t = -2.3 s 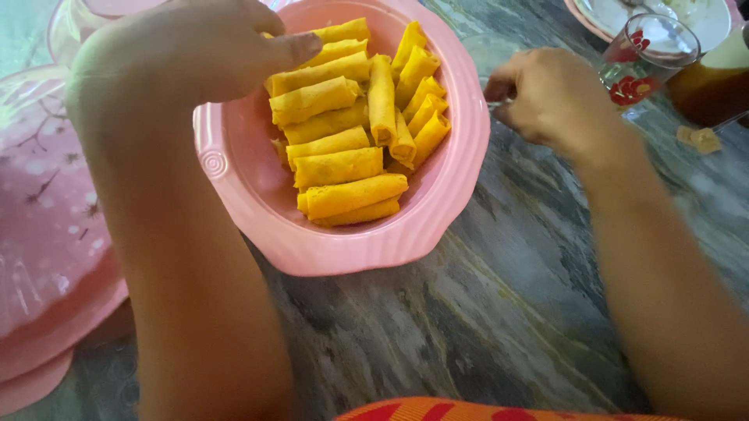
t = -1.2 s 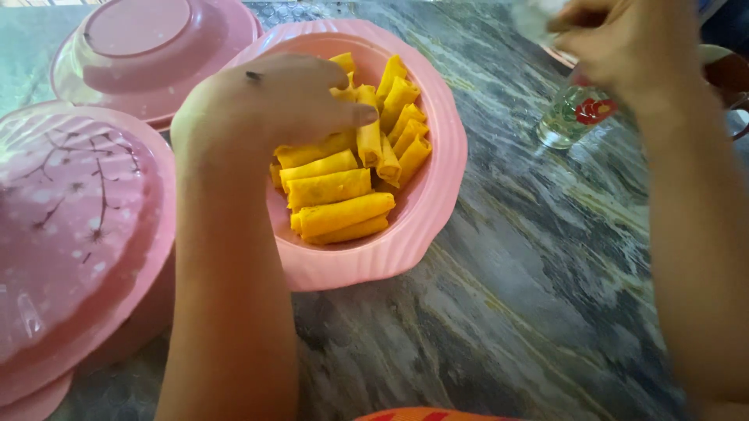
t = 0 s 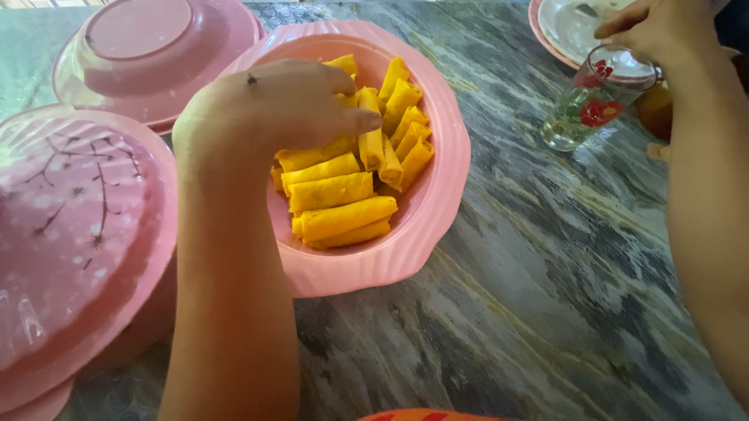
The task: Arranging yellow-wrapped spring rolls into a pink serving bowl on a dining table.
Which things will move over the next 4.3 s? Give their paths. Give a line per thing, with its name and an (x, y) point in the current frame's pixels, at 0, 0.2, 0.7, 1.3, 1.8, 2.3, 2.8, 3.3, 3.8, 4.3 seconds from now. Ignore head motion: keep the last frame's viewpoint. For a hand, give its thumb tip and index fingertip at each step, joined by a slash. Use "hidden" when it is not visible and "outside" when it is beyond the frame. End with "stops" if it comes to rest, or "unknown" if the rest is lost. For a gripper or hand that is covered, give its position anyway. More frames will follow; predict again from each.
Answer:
pink serving bowl: (339, 157) (339, 157) (339, 157) (339, 157) (340, 148) (354, 162) (390, 168) stops
yellow spring roll: (370, 137) (370, 137) (370, 137) (370, 137) (370, 137) (370, 137) (370, 137) (392, 129) (411, 124) (415, 120)
left hand: (367, 122)/(347, 95) (366, 124)/(346, 101) (359, 124)/(341, 105) (362, 133)/(358, 106) (339, 34)/(327, 20) (351, 41)/(344, 37) (367, 95)/(376, 74) (325, 108)/(357, 82) (325, 118)/(352, 89) (360, 118)/(367, 86)
right hand: (604, 42)/(604, 28) (604, 53)/(601, 34) (518, 52)/(516, 47) (474, 126)/(467, 113) (447, 117)/(454, 92) (453, 113)/(446, 79) (483, 88)/(486, 63) (414, 162)/(441, 132) (434, 129)/(459, 109) (472, 137)/(476, 114)

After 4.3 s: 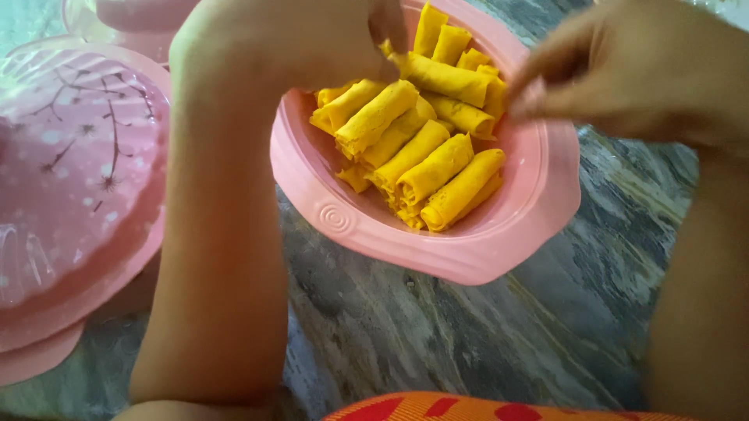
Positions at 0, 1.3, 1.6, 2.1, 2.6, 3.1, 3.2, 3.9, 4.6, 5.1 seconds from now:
yellow spring roll: (463, 189) (467, 190) (467, 196) (463, 187) (434, 99) (404, 122) (402, 124) (410, 130) stops
left hand: (391, 74)/(401, 38) (370, 111)/(364, 77) (351, 97)/(335, 62) (339, 91)/(329, 58) (347, 93)/(344, 65) (367, 113)/(354, 66) (376, 114)/(358, 63) (382, 123)/(352, 80) (346, 92)/(327, 56) (333, 82)/(312, 51)
right hand: (511, 101)/(516, 77) (511, 180)/(493, 146) (511, 179)/(498, 156) (495, 177)/(495, 145) (480, 85)/(471, 72) (434, 102)/(434, 78) (436, 105)/(434, 75) (505, 157)/(504, 141) (505, 182)/(506, 157) (506, 122)/(511, 116)

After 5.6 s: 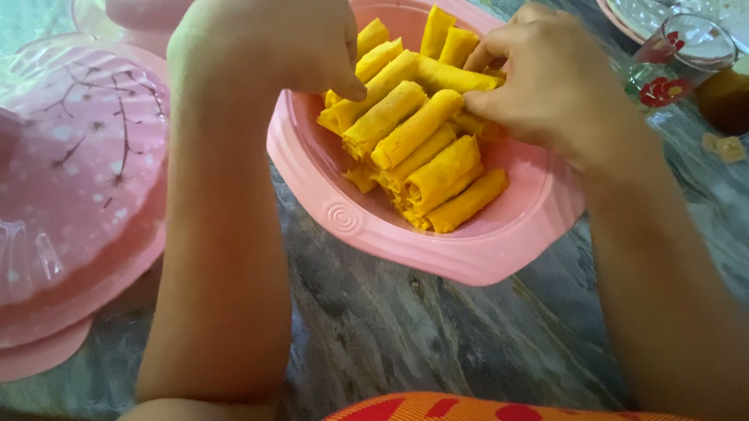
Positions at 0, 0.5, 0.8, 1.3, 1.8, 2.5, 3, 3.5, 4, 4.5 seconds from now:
yellow spring roll: (458, 80) (481, 40) (518, 70) (478, 193) (467, 195) stops
yellow spring roll: (473, 123) (473, 123) (473, 123) (473, 123) (473, 123) (475, 95) (514, 74) (513, 123) (493, 201) (496, 205)
left hand: (353, 91)/(333, 56) (373, 97)/(363, 71) (397, 117)/(396, 96) (387, 124)/(389, 105) (382, 127)/(387, 104) (383, 124)/(387, 100) (385, 124)/(388, 103) (386, 127)/(389, 104) stops
right hand: (471, 99)/(476, 63) (507, 52)/(511, 31) (559, 67)/(544, 47) (521, 183)/(494, 161) (511, 126)/(509, 111) (490, 110)/(488, 77) (561, 50)/(549, 36) (567, 76)/(555, 55) (531, 176)/(515, 167) (517, 159)/(510, 151)

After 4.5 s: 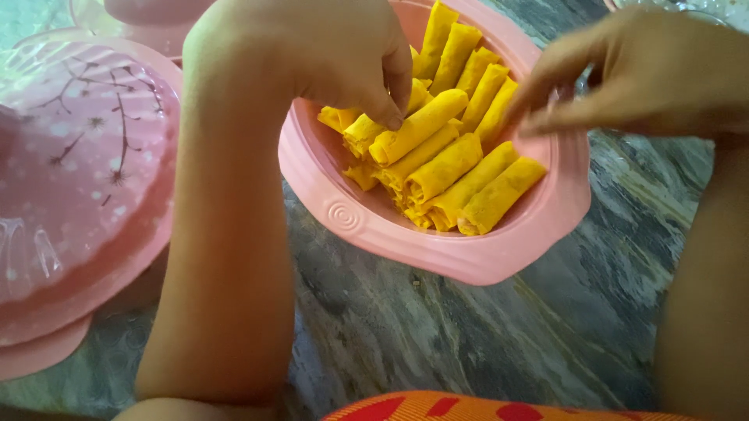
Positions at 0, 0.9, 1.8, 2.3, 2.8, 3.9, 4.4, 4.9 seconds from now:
yellow spring roll: (496, 111) (493, 121) (492, 114) (524, 95) (464, 182) stops
yellow spring roll: (483, 96) (483, 96) (483, 96) (483, 96) (483, 96) (487, 97) (517, 60) (488, 99)
right hand: (524, 147)/(516, 138) (499, 136)/(513, 93) (504, 114)/(505, 77) (557, 65)/(548, 43) (499, 171)/(482, 149) (506, 96)/(512, 59) (539, 40)/(545, 13) (537, 34)/(522, 24)

